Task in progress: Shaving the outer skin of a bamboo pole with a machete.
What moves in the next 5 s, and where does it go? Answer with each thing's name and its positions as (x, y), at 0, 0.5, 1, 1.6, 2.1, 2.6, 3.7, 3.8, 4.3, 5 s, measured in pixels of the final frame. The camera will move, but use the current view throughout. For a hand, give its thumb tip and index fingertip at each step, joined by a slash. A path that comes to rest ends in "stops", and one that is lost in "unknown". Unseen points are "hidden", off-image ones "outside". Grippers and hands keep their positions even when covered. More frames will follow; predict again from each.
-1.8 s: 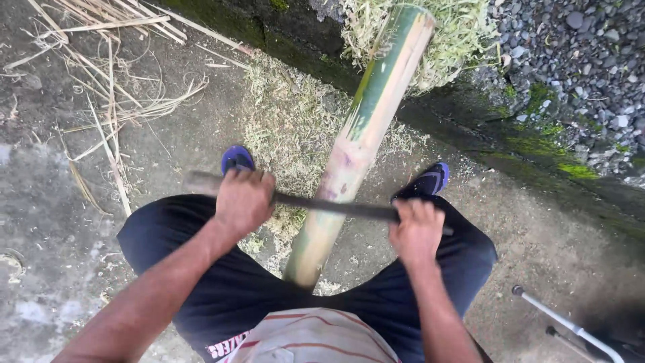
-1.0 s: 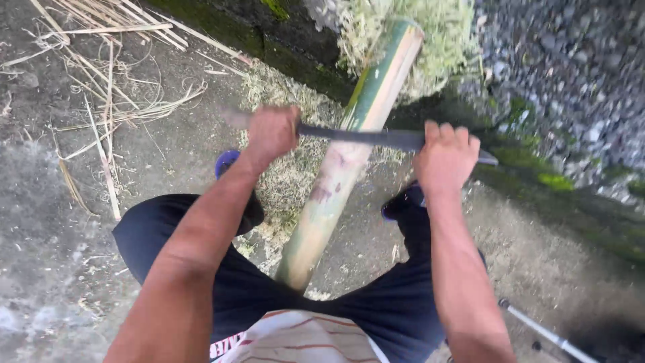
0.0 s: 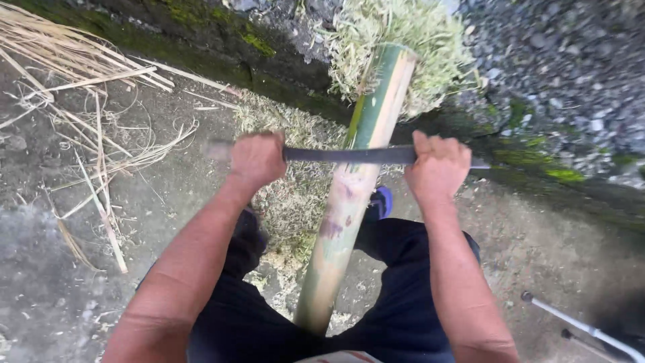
machete with wooden handle: (348, 156) (362, 159) (377, 165) (368, 186) (363, 207) (361, 205) (388, 129) (376, 151) (383, 109) (359, 187)
left hand: (274, 150)/(273, 151) (270, 163)/(268, 150) (288, 178)/(290, 156) (297, 197)/(291, 187) (293, 191)/(287, 189) (288, 192)/(286, 194) (304, 135)/(303, 133) (298, 151)/(297, 153) (309, 113)/(310, 111) (292, 182)/(289, 181)
right hand: (418, 154)/(415, 136) (424, 137)/(426, 126) (440, 151)/(439, 140) (422, 192)/(423, 178) (428, 217)/(428, 195) (431, 204)/(428, 191) (446, 113)/(455, 126) (441, 143)/(441, 148) (459, 90)/(464, 95) (426, 183)/(421, 172)

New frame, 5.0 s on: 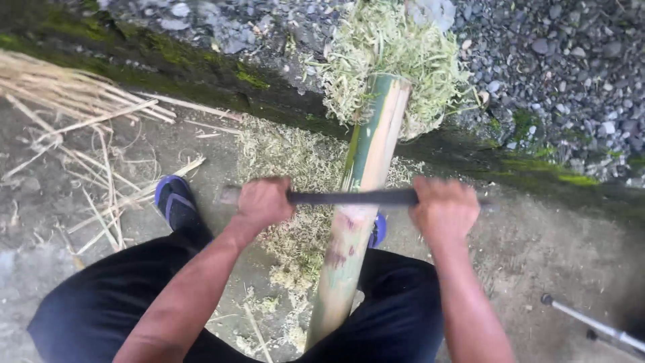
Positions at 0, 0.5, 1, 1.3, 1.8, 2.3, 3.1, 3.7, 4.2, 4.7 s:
machete with wooden handle: (355, 198) (354, 204) (355, 154) (368, 151) (369, 95) (363, 118) (366, 133) (365, 97) (358, 93) (346, 119)
left hand: (287, 196)/(284, 195) (286, 205)/(281, 204) (283, 168)/(283, 174) (285, 168)/(287, 158) (296, 112)/(294, 107) (284, 142)/(292, 138) (286, 145)/(287, 143) (296, 113)/(290, 114) (341, 108)/(314, 110) (332, 126)/(295, 131)
right hand: (424, 190)/(418, 180) (419, 194)/(413, 180) (418, 147)/(421, 134) (406, 155)/(428, 137) (424, 88)/(446, 67) (418, 105)/(437, 81) (418, 136)/(438, 117) (432, 88)/(447, 67) (433, 87)/(443, 78) (409, 123)/(426, 118)

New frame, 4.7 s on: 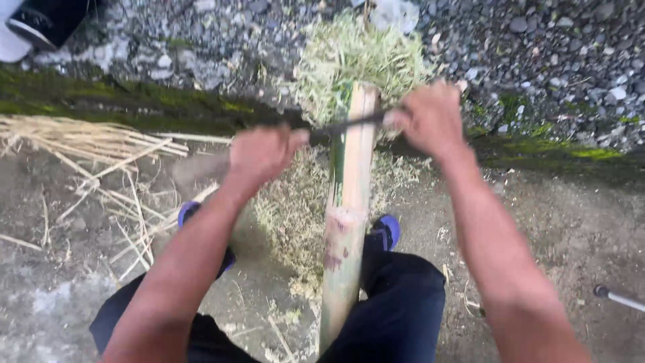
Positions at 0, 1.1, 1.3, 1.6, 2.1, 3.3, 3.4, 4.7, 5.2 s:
machete with wooden handle: (322, 131) (313, 186) (313, 190) (308, 121) (310, 125) (297, 172) (290, 210) (301, 142) (306, 147)
left hand: (307, 138)/(280, 150) (302, 192)/(276, 202) (303, 196)/(278, 199) (298, 122)/(272, 139) (294, 131)/(266, 142) (282, 182)/(253, 199) (278, 212)/(252, 225) (293, 149)/(259, 156) (296, 154)/(266, 161)
right hand: (381, 125)/(399, 118) (373, 184)/(395, 172) (373, 187)/(388, 172) (369, 102)/(386, 85) (366, 112)/(378, 96) (358, 156)/(374, 139) (354, 199)/(369, 177) (366, 119)/(384, 108) (368, 132)/(384, 121)

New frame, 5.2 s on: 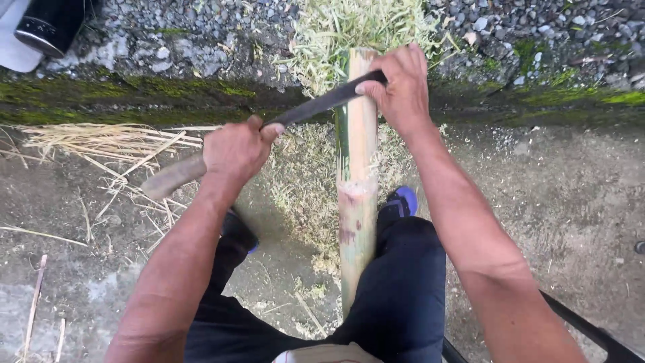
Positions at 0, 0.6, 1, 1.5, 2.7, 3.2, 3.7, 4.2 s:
machete with wooden handle: (292, 116) (295, 164) (300, 140) (291, 163) (260, 138) (242, 117) (274, 124) (265, 125)
partly shaved green bamboo pole: (357, 192) (357, 192) (357, 192) (357, 192) (342, 198) (316, 177) (321, 182) (323, 193)
left hand: (281, 124)/(257, 137) (283, 168)/(260, 181) (287, 151)/(266, 159) (271, 165)/(251, 175) (253, 181)/(252, 204) (241, 169)/(244, 187) (258, 168)/(254, 189) (252, 177)/(251, 195)
right hand: (355, 91)/(371, 77) (356, 138)/(371, 122) (357, 113)/(371, 102) (448, 136)/(460, 118) (337, 176)/(343, 157) (311, 188)/(341, 159) (317, 177)/(357, 150) (327, 193)/(347, 167)

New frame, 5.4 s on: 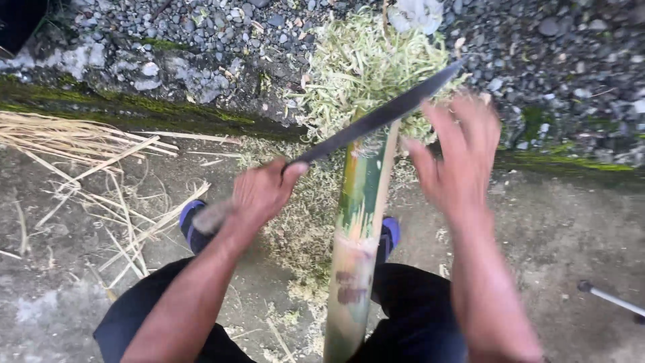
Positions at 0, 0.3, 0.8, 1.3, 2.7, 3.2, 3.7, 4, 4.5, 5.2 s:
machete with wooden handle: (331, 144) (345, 110) (350, 136) (347, 109) (340, 102) (325, 227) (342, 109) (342, 109) (336, 163) (326, 216)
left hand: (302, 166)/(282, 182) (323, 126)/(299, 132) (325, 151)/(298, 159) (329, 122)/(304, 130) (326, 115)/(301, 120) (306, 237)/(282, 241) (330, 120)/(308, 117) (326, 122)/(302, 121) (324, 172)/(297, 178) (313, 226)/(290, 223)
right hand: (405, 140)/(427, 108) (437, 100)/(446, 71) (425, 129)/(449, 116) (427, 93)/(443, 81) (427, 92)/(443, 76) (396, 224)/(412, 207) (429, 102)/(441, 87) (425, 100)/(437, 92) (416, 155)/(435, 143) (408, 211)/(419, 192)

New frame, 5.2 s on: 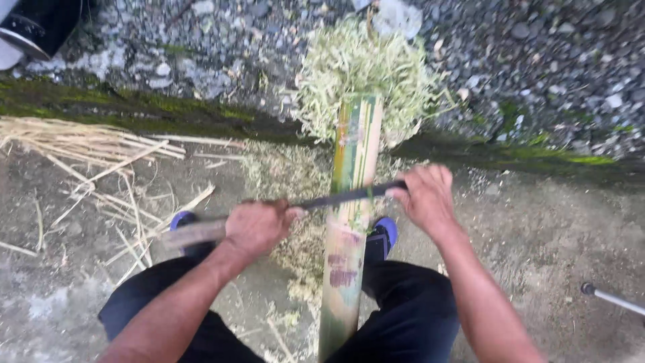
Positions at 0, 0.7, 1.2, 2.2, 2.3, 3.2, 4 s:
machete with wooden handle: (310, 204) (315, 138) (312, 121) (308, 146) (309, 108) (302, 175) (305, 203)
left hand: (298, 211)/(278, 212) (303, 142)/(276, 156) (308, 127)/(278, 145) (303, 151)/(276, 157) (304, 121)/(278, 127) (291, 183)/(270, 189) (302, 206)/(279, 213)
right hand: (387, 196)/(398, 181) (385, 127)/(398, 123) (389, 108)/(398, 106) (381, 138)/(395, 132) (386, 104)/(399, 98) (380, 162)/(394, 148) (382, 200)/(392, 181)

